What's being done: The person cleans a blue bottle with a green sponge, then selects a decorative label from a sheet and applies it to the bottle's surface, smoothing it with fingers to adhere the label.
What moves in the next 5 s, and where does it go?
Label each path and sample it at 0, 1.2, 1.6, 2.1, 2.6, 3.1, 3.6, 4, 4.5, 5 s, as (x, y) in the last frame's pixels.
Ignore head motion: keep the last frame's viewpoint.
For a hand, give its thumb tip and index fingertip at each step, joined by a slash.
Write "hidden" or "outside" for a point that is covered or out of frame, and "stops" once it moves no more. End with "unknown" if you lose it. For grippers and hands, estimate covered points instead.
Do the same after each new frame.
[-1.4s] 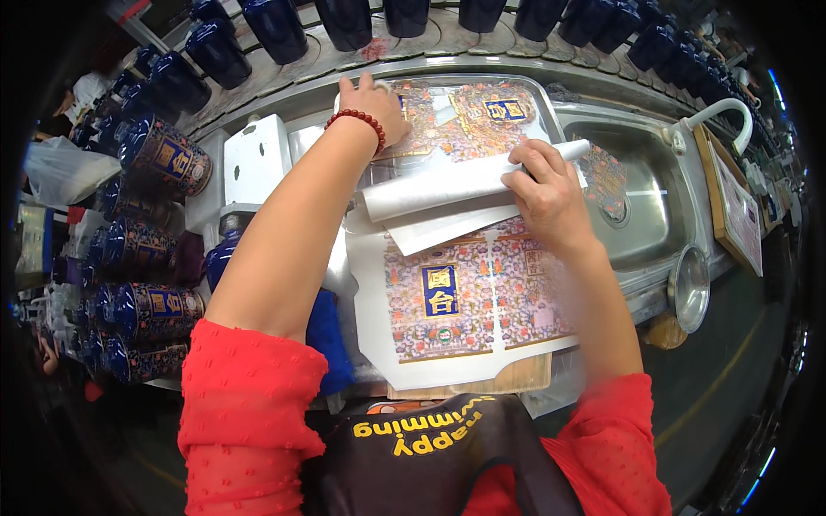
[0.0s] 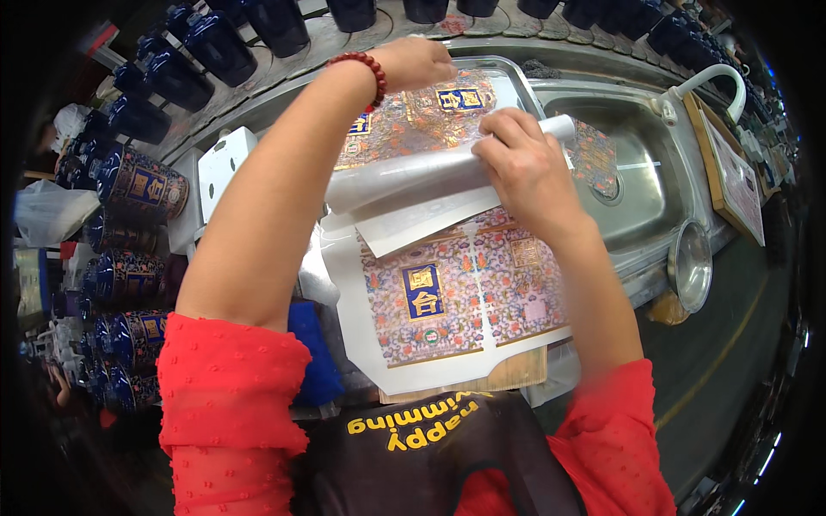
blue bottle: (273, 380) (273, 380) (273, 380) (273, 380) (273, 380) (273, 380) (273, 380) (273, 380) (273, 380) (245, 327)
floral label with blue and gold characters: hidden hidden hidden (407, 86) (404, 76) (395, 75) (504, 48) (591, 202) (613, 188) (454, 217)
white sheet of decorative labels: (439, 183) (444, 153) (439, 150) (445, 149) (438, 143) (433, 140) (422, 125) stops
left hand: (456, 74)/(443, 67) (355, 134)/(334, 123) (337, 112)/(332, 111) (313, 76)/(325, 79) (332, 59)/(339, 67) (331, 42)/(339, 56) (329, 41)/(315, 57) (198, 78)/(239, 51) (199, 346)/(176, 293) (295, 381)/(228, 332)
right hand: (494, 159)/(487, 151) (544, 141)/(547, 112) (536, 140)/(543, 110) (535, 135)/(533, 97) (461, 68)/(441, 22) (422, 38)/(421, 30) (548, 8)/(551, 6) (598, 173)/(607, 178) (626, 152)/(631, 145) (491, 161)/(519, 153)

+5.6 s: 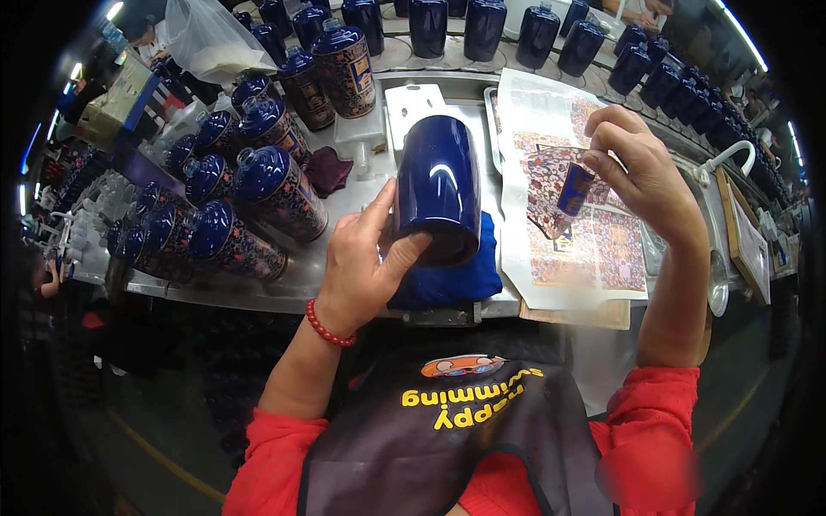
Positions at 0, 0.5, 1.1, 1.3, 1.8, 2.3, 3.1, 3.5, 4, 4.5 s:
blue bottle: (438, 188) (441, 194) (445, 200) (454, 180) (454, 180) (454, 180) (440, 176) (441, 178) (445, 178) (443, 192)
floral label with blue and gold characters: (568, 191) (556, 199) (517, 201) (496, 199) (450, 234) (444, 216) (444, 205) (443, 206) (442, 205) (433, 209)
left hand: (430, 238)/(390, 181) (437, 268)/(400, 204) (463, 273)/(413, 186) (492, 211)/(480, 154) (427, 178)/(419, 184) (401, 169)/(394, 183) (430, 212)/(410, 156) (431, 222)/(409, 160) (431, 236)/(401, 165) (444, 296)/(396, 206)
right hand: (586, 157)/(607, 156) (569, 162)/(593, 161) (525, 173)/(550, 161) (509, 179)/(532, 162) (493, 187)/(494, 176) (468, 162)/(477, 157) (459, 218)/(471, 158) (462, 227)/(470, 167) (466, 232)/(475, 170) (461, 239)/(476, 171)

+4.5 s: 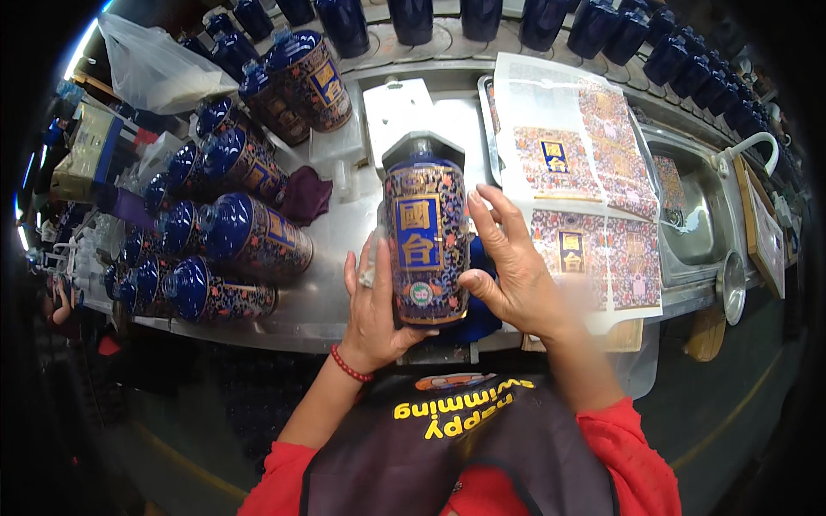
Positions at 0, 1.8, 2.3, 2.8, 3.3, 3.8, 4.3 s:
left hand: (439, 336)/(380, 239) (419, 280)/(393, 192) (422, 304)/(398, 199) (422, 310)/(394, 199) (421, 314)/(397, 204) (424, 301)/(393, 193) (431, 295)/(395, 186)
right hand: (454, 280)/(468, 199) (454, 282)/(461, 190) (458, 309)/(462, 196) (464, 319)/(460, 195) (464, 319)/(464, 199) (456, 295)/(456, 184) (454, 292)/(456, 175)

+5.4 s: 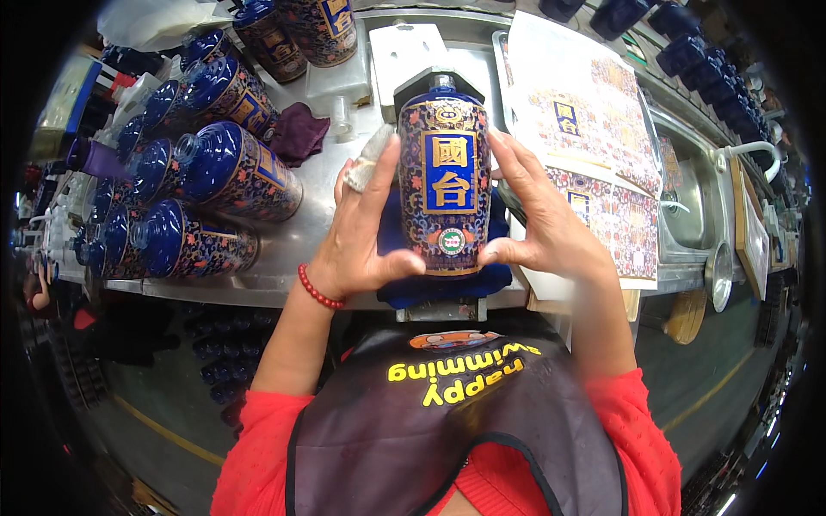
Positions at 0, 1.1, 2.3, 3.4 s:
floral label with blue and gold characters: (449, 181) (465, 188) stops
left hand: (428, 280)/(392, 144) (472, 285)/(431, 177) (452, 251)/(414, 161) (447, 199)/(404, 112)
right hand: (478, 277)/(488, 136) (477, 271)/(497, 178) (476, 280)/(479, 203) (476, 282)/(479, 210)

